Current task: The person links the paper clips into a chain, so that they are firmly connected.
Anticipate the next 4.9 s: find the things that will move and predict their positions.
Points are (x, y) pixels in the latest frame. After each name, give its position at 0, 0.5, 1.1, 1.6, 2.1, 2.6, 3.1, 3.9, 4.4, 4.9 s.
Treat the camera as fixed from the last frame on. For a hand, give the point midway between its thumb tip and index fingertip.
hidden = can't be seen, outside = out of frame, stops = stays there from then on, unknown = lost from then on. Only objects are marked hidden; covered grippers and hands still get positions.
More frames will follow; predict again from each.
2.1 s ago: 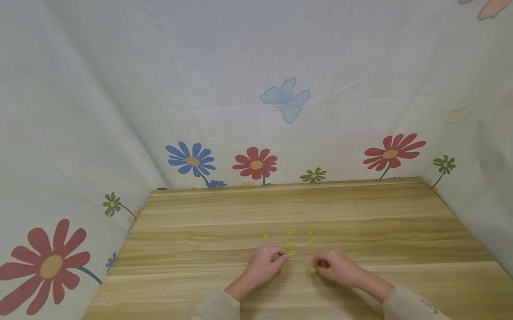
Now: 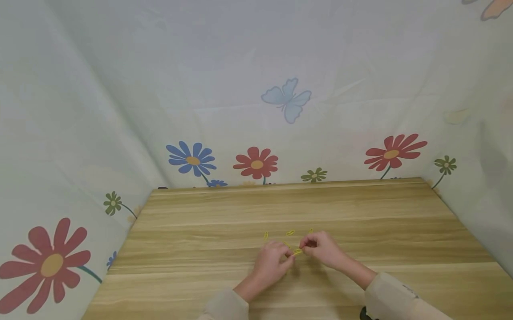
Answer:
yellow paper clip chain: (295, 254) (293, 252) (293, 253) (296, 256) (296, 257) (297, 263) (296, 265) (285, 267) (278, 265) (276, 265)
yellow paper clip: (300, 251) (302, 251) (302, 250) (300, 249) (300, 253) (301, 260) (300, 261) (290, 259) (281, 254) (279, 255)
left hand: (287, 255) (284, 254) (284, 253) (288, 256) (294, 254) (292, 259) (292, 263) (282, 261) (273, 256) (271, 256)
right hand: (295, 247) (299, 246) (299, 246) (297, 245) (296, 249) (296, 255) (295, 258) (289, 247) (282, 239) (279, 239)

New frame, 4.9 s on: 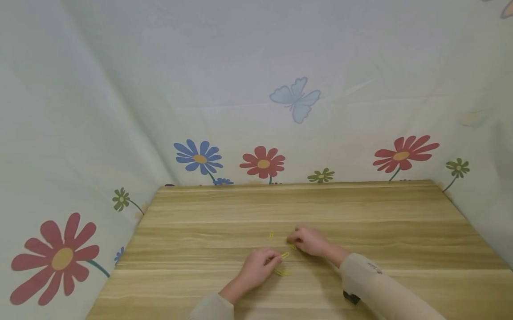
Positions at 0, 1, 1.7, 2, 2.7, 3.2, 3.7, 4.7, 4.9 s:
left hand: (276, 256) (277, 257) (278, 256) (278, 254) (282, 249) stops
right hand: (284, 240) (290, 242) (292, 239) (293, 239) (294, 242) (292, 244) (292, 245) (296, 241) (296, 241)

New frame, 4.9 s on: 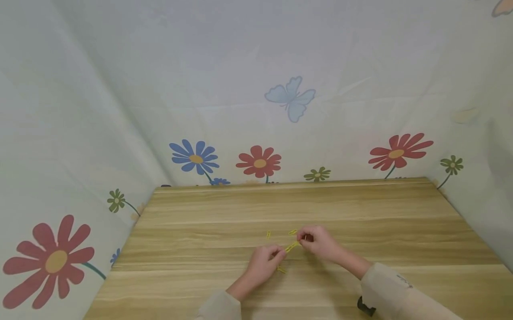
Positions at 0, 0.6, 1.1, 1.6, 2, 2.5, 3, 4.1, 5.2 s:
right hand: (293, 240) (291, 241) (291, 243) (291, 245) (291, 245) (291, 247) (296, 238) (310, 229) (311, 235)

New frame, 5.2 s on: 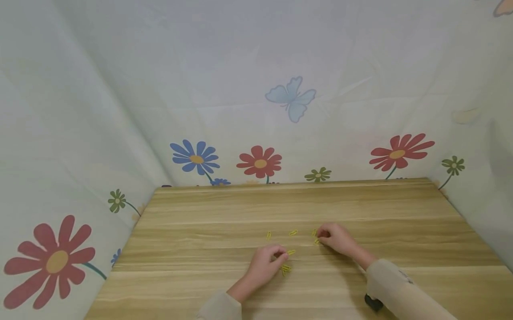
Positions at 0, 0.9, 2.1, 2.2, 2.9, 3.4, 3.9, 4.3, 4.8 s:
yellow paper clip: (317, 241) (316, 238) (306, 238) (304, 239) (301, 243) (299, 245) (298, 247) (301, 244) (302, 244)
right hand: (312, 236) (313, 236) (303, 235) (301, 236) (298, 240) (297, 242) (296, 244) (298, 240) (298, 240)

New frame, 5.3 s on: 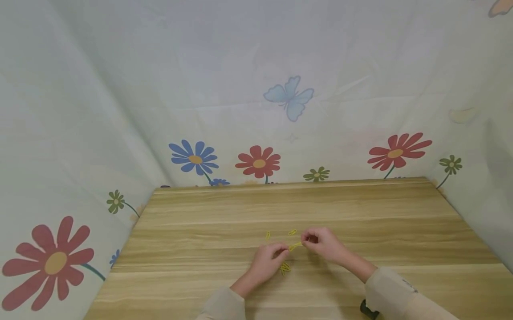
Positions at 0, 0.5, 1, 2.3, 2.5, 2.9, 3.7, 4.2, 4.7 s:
yellow paper clip chain: (286, 263) (289, 262) (290, 262) (281, 251) (276, 251) (268, 252) (266, 256) stops
yellow paper clip: (298, 244) (298, 243) (298, 244) (285, 232) (280, 228) (267, 229) (266, 234) stops
left hand: (284, 248) (288, 245) (292, 243) (277, 232) (271, 229) (261, 230) (258, 237) stops
right hand: (296, 241) (296, 241) (295, 241) (296, 230) (295, 227) (302, 223) (308, 229) (307, 236) (304, 228)

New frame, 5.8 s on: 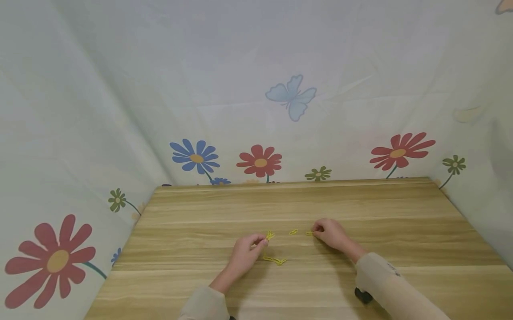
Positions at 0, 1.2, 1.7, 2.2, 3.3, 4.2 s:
yellow paper clip chain: (269, 257) (276, 257) (279, 257) stops
yellow paper clip: (270, 236) (281, 239) (285, 242) stops
yellow paper clip: (309, 232) (300, 233) (292, 238) stops
left hand: (263, 239) (274, 241) (278, 241) stops
right hand: (307, 231) (298, 232) (290, 235) stops

